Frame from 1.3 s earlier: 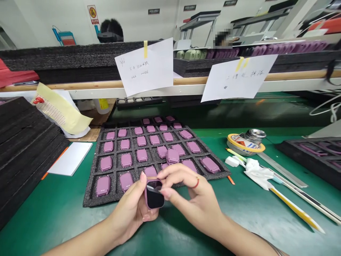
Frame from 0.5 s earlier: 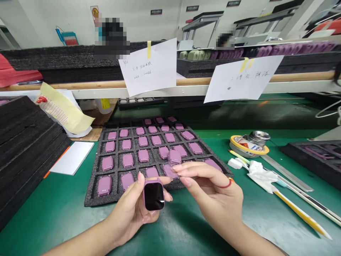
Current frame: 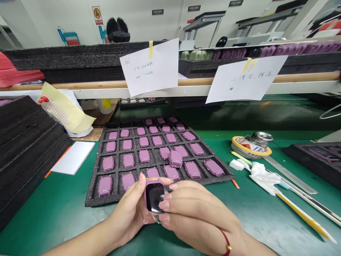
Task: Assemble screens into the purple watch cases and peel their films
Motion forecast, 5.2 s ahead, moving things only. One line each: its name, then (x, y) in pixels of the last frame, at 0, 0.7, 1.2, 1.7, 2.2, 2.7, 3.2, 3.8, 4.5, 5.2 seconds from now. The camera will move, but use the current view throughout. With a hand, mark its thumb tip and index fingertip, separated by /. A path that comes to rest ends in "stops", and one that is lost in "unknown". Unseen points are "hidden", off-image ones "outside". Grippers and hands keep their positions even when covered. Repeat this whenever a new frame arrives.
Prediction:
purple watch case with screen: (155, 196) (159, 194) (157, 194) (157, 193) (158, 191) (159, 192) (158, 192) (159, 193) (161, 191) (163, 196)
clear protective film: (157, 210) (159, 214) (157, 211) (157, 209) (159, 211) (162, 212) (160, 212) (162, 210) (164, 207) (164, 205)
orange plastic pry stick: (235, 183) (235, 183) (276, 141) (303, 127) (197, 182) (194, 190) (198, 195) (208, 176) (245, 179) (245, 179)
left hand: (148, 171)/(168, 183) (169, 186)/(168, 183) (168, 184)/(168, 183) (166, 183)/(166, 183) (175, 194)/(171, 190) (175, 194)/(174, 195) (173, 191)/(171, 196) (175, 195)/(173, 192) (156, 173)/(169, 185) (158, 176)/(173, 184)
right hand: (169, 217)/(160, 212) (230, 162)/(236, 166) (263, 140)/(260, 144) (276, 122)/(280, 129) (177, 179)/(176, 181) (178, 188)/(176, 190) (178, 191)/(175, 195) (192, 171)/(189, 177) (169, 219)/(169, 197) (183, 211)/(168, 206)

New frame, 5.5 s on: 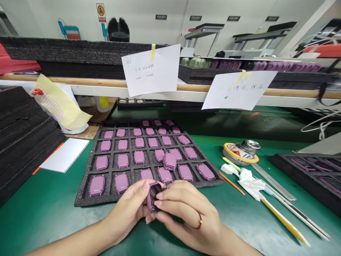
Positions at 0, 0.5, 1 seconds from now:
purple watch case with screen: (154, 197) (158, 206) (158, 207)
left hand: (152, 179)/(162, 188) (154, 181)/(159, 196) (159, 184)/(160, 203)
right hand: (160, 214)/(154, 203) (154, 233)/(156, 186) (156, 216)/(154, 190)

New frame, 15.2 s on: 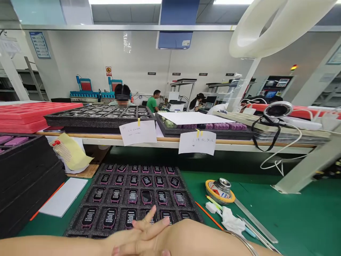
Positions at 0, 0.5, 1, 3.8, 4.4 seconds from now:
left hand: outside/(175, 234) (162, 233)/(166, 230) (163, 179)/(180, 200) unknown

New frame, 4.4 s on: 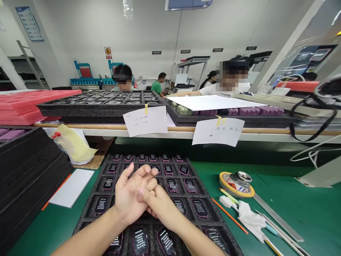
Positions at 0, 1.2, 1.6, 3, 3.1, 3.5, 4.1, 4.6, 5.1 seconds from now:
left hand: (137, 164)/(146, 172) (140, 166)/(146, 177) (146, 170)/(152, 179) (145, 193)/(138, 183) (147, 192)/(140, 182) (170, 189)/(170, 190) (172, 190)/(160, 206) (168, 184)/(164, 195) (168, 183)/(162, 192)
right hand: (135, 188)/(137, 199) (143, 185)/(138, 188) (143, 183)/(141, 193) (163, 192)/(167, 184) (161, 192)/(165, 182) (176, 161)/(168, 181) (183, 160)/(167, 180) (178, 163)/(163, 184) (152, 186)/(151, 175)

